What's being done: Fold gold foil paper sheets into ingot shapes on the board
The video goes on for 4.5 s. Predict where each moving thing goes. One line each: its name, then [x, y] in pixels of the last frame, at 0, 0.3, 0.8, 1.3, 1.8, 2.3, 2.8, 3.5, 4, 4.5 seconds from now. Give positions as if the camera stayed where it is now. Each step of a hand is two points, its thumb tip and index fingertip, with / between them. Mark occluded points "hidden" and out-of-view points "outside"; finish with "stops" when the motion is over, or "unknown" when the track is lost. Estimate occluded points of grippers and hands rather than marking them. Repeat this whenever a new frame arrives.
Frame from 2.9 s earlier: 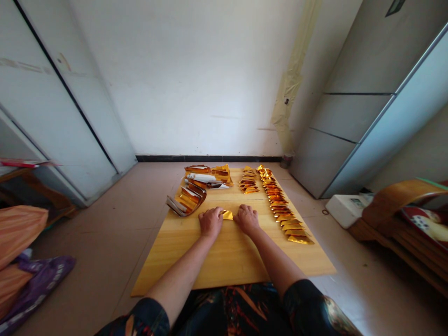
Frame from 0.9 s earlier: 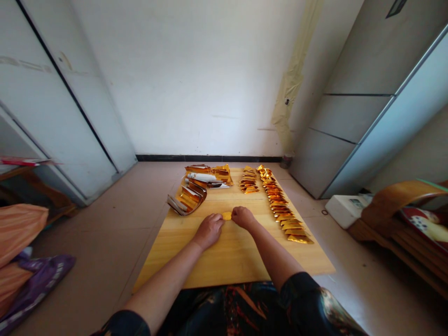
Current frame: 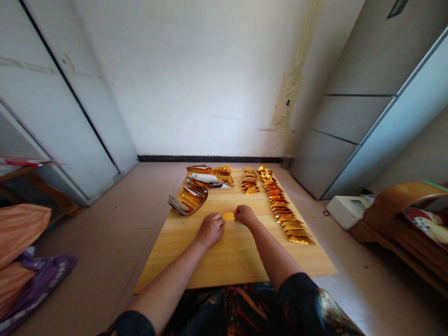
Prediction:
left hand: [223, 224]/[225, 226] [223, 219]/[222, 220] [216, 217]/[219, 217] [222, 220]/[224, 214] [223, 218]/[224, 216] [223, 217]/[222, 221] [222, 216]/[221, 220] [221, 216]/[220, 217] stops

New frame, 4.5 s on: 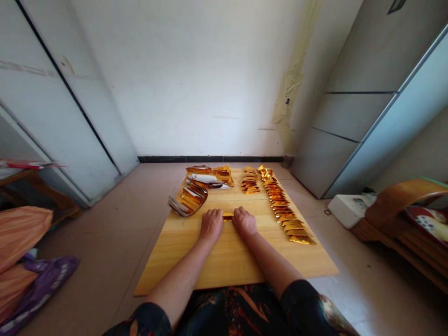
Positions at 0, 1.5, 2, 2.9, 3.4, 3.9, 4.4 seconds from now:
folded gold foil ingot: [228, 216] [227, 216] [229, 215] [239, 212] [253, 196] [252, 193] [251, 193]
left hand: [220, 215]/[221, 216] [220, 216]/[221, 215] [223, 218]/[222, 217] [235, 216]/[233, 211] [233, 218]/[231, 213] [233, 220]/[231, 216] [233, 220]/[231, 218]
right hand: [234, 216]/[235, 216] [235, 215]/[233, 217] [236, 214]/[235, 215] [245, 210]/[245, 212] [259, 197]/[258, 199] [258, 194]/[258, 197] [257, 194]/[257, 194]

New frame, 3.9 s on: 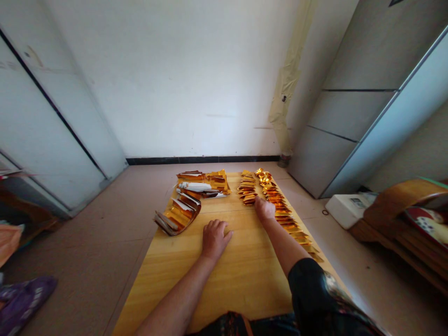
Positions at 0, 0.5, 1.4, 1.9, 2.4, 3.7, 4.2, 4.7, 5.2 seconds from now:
gold foil sheet with white back: hidden hidden hidden hidden hidden hidden hidden [163, 218] [172, 210]
left hand: [230, 233]/[227, 227] [229, 233]/[227, 230] [229, 232]/[226, 230] [228, 231]/[226, 230] [221, 231]/[222, 229] [185, 222]/[188, 226] [184, 224]/[187, 228] [183, 223]/[185, 228] [184, 216]/[182, 218]
right hand: [256, 201]/[256, 203] [255, 201]/[255, 200] [247, 206]/[250, 204] [236, 212]/[241, 212] [233, 220]/[237, 220] [232, 225]/[233, 227] stops

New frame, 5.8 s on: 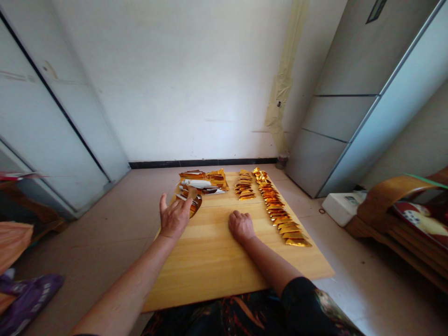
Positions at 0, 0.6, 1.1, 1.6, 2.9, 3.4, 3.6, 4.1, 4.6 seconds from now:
gold foil sheet with white back: [187, 195] [220, 220] [228, 226] [229, 224] [228, 226] [227, 226] [227, 227] [228, 228] [232, 225]
left hand: [187, 205]/[193, 201] [215, 215]/[213, 208] [222, 229]/[224, 219] [221, 242]/[228, 227] [215, 235]/[227, 226] [214, 234]/[226, 226] [214, 235]/[226, 226] [217, 237]/[227, 228] [224, 233]/[229, 232]
right hand: [230, 218]/[232, 221] [228, 227]/[222, 216] [235, 218]/[238, 200] [234, 216]/[233, 216] [234, 219]/[233, 221] [234, 220]/[232, 221] [234, 220]/[232, 221] [235, 220]/[233, 221] [238, 222]/[235, 217]

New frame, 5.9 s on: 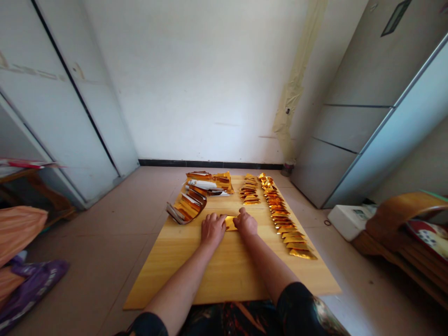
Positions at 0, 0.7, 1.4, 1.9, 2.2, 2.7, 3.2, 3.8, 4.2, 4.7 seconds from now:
left hand: [223, 223]/[226, 217] [225, 227]/[225, 222] [226, 228]/[225, 221] [220, 228]/[225, 219] [219, 228]/[224, 219] [218, 228]/[225, 220] [224, 232]/[223, 221] [223, 234]/[223, 222] [221, 229]/[223, 230] [221, 223]/[224, 223]
right hand: [238, 219]/[239, 215] [236, 218]/[239, 217] [233, 226]/[229, 225] [233, 228]/[232, 229] [225, 230]/[232, 226] [245, 232]/[242, 229] [236, 232]/[233, 230] [234, 229]/[233, 231] [235, 228]/[233, 230] [238, 223]/[236, 224]

